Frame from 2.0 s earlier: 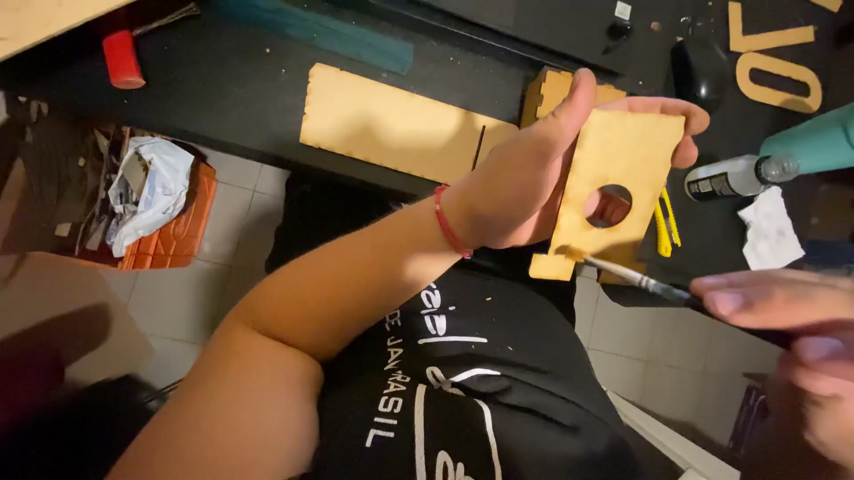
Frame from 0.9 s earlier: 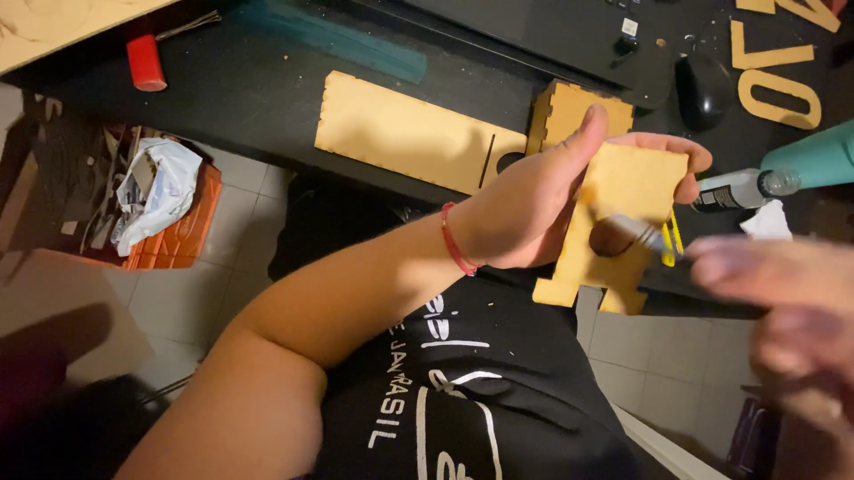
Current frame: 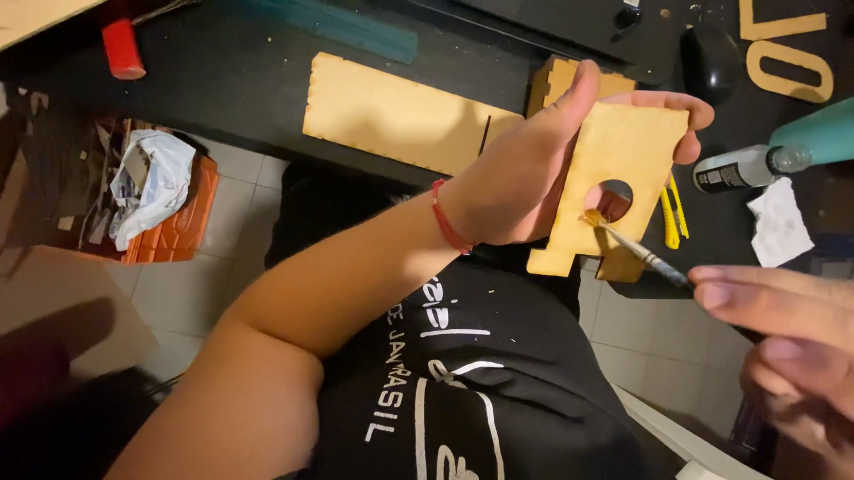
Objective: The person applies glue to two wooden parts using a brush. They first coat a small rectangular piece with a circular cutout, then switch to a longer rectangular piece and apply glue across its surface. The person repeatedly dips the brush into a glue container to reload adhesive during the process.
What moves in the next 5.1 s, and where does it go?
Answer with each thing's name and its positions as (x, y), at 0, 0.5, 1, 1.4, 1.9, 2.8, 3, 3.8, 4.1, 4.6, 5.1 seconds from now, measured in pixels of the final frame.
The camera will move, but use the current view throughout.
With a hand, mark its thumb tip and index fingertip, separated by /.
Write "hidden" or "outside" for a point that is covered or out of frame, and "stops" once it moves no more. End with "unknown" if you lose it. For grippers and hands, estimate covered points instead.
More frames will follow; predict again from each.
small wooden piece with round hole: (614, 188) (613, 191) (618, 181) (628, 158) (642, 159) (638, 179) (682, 190) (637, 167) (638, 170) (623, 184) (603, 174)
paintbrush with black handle: (701, 291) (745, 285) (760, 327) (667, 342) (697, 345) outside (800, 353) (767, 335) (727, 339) (716, 317) (693, 277)
left hand: (600, 51)/(711, 127) (597, 52)/(709, 129) (584, 53)/(702, 98) (564, 69)/(685, 59) (557, 67)/(688, 49) (569, 98)/(712, 84) (622, 178)/(757, 132) (570, 47)/(719, 70) (589, 32)/(726, 73) (588, 46)/(714, 102) (564, 52)/(676, 90)
right hand: (778, 346)/(712, 303) (797, 349)/(775, 314) (847, 395)/(784, 339) (708, 419)/(725, 380) (730, 432)/(753, 392) outside outside/(824, 365) outside/(829, 363) (841, 425)/(816, 367) (763, 348)/(781, 330) (722, 307)/(716, 265)

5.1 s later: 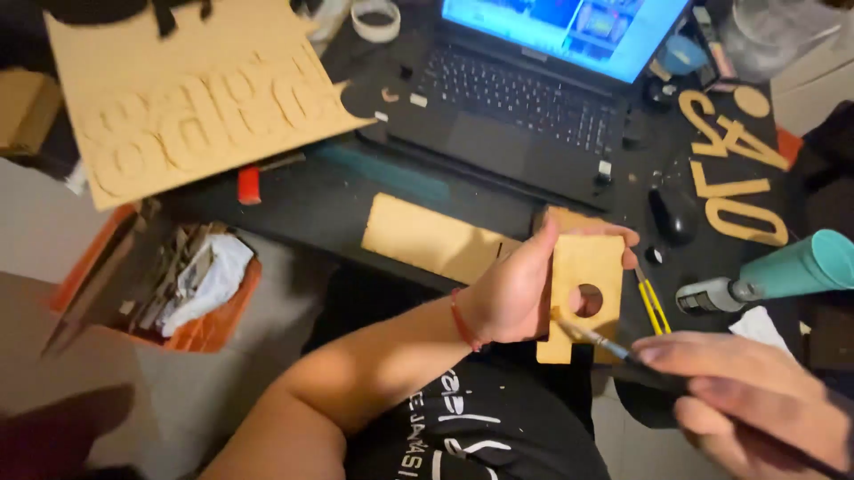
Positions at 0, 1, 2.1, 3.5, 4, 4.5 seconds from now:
small wooden piece with round hole: (586, 292) (592, 250) (575, 247) (308, 213) (313, 207) (314, 209)
paintbrush with black handle: (660, 373) (668, 425) (722, 427) hidden hidden (672, 387)
left hand: (551, 212)/(630, 238) (534, 179)/(623, 183) (503, 174)/(607, 175) (253, 220)/(259, 197) (289, 235)/(255, 206) (457, 302)/(464, 224)
right hand: (686, 398)/(675, 363) (711, 436)/(673, 398) (795, 443)/(741, 429) unknown

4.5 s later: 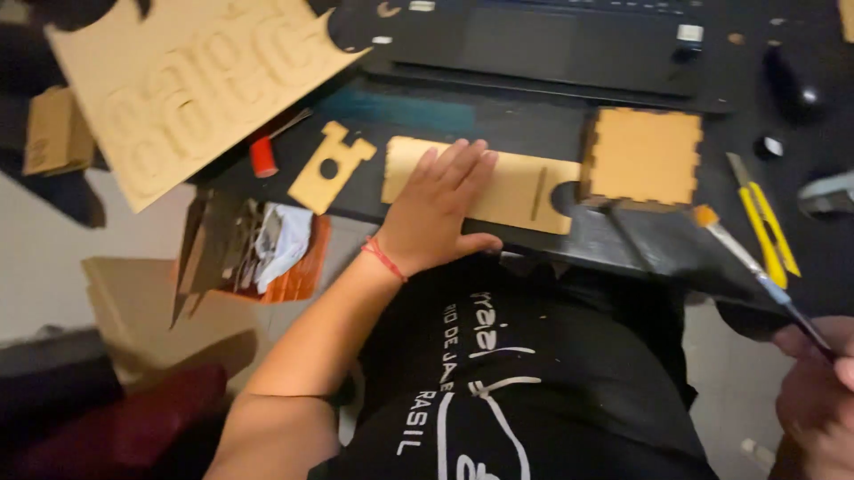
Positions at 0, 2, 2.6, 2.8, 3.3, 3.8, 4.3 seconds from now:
long wooden panel with slot: (483, 185) (588, 172) (822, 23) outside outside outside outside
paintbrush with black handle: (790, 309) (668, 237) outside outside outside outside outside
left hand: (498, 247)/(493, 158) (532, 200)/(566, 185) (606, 171)/(640, 151) (551, 116)/(623, 100) (536, 92)/(622, 118) (504, 102)/(588, 124) (504, 102)/(590, 125)
right hand: (826, 351)/(793, 337) (661, 263)/(649, 235) outside outside outside outside outside

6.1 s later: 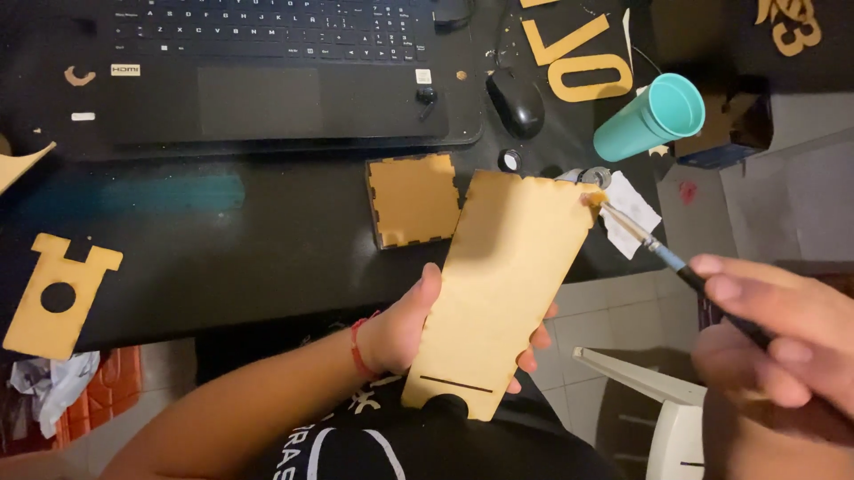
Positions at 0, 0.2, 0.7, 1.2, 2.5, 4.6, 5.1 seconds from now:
long wooden panel with slot: (500, 291) (499, 295) (494, 301) (485, 306) (479, 306) (508, 291) (487, 302)
paintbrush with black handle: (707, 289) (665, 325) (758, 297) (729, 282) (704, 298) (768, 327) (642, 316)
left hand: (426, 270)/(549, 313) (426, 271)/(551, 317) (422, 280)/(548, 328) (412, 290)/(542, 332) (399, 296)/(532, 323) (419, 351)/(524, 303) (409, 291)/(540, 306)
right hand: (795, 335)/(726, 286) (748, 396)/(700, 355) (847, 340)/(760, 291) (836, 320)/(751, 295) (765, 352)/(729, 298) (814, 329)/(836, 319) (734, 382)/(674, 334)

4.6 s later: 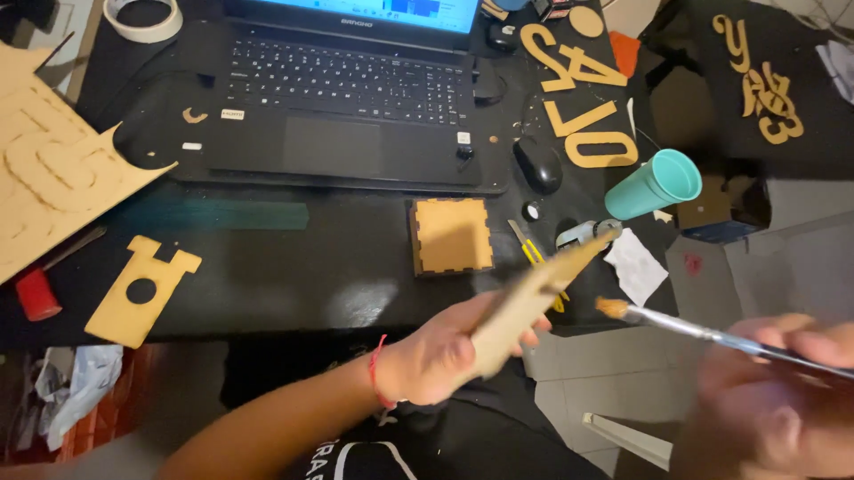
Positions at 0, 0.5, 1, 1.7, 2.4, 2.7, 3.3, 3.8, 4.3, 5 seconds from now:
long wooden panel with slot: (534, 300) (511, 318) (513, 325) (503, 322) (508, 317) (506, 322) (498, 327) stops
paintbrush with black handle: (754, 348) (646, 334) (582, 367) (549, 336) (576, 313) (569, 327) (596, 272) (601, 250) (622, 243) (609, 256)
left hand: (461, 339)/(544, 318) (446, 301)/(556, 327) (452, 308)/(551, 334) (445, 304)/(543, 335) (451, 303)/(542, 338) (450, 305)/(537, 345) (445, 304)/(546, 344) stops
right hand: (789, 346)/(810, 342) (726, 389)/(674, 350) (640, 383)/(584, 361) (573, 421)/(552, 351) (566, 321)/(539, 292) (585, 338)/(549, 326) (604, 293)/(584, 271) (592, 276)/(607, 249) (610, 283)/(598, 245) (595, 290)/(601, 253)

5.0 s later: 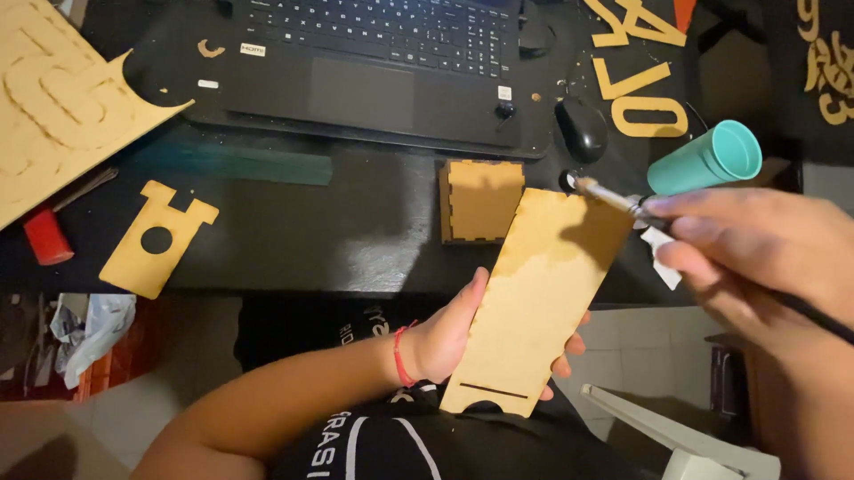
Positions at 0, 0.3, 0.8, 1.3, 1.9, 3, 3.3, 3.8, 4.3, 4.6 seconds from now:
paintbrush with black handle: (687, 235) (660, 315) (654, 293) (668, 253) (679, 262) (663, 228) (600, 350) (707, 294) (783, 271) (752, 290)
right hand: (664, 272)/(679, 231) (628, 335)/(649, 312) (645, 311)/(647, 275) (638, 278)/(650, 247) (664, 305)/(664, 262) (647, 254)/(647, 217) (578, 365)/(614, 354) (679, 310)/(695, 295) (779, 292)/(770, 269) (716, 307)/(735, 289)

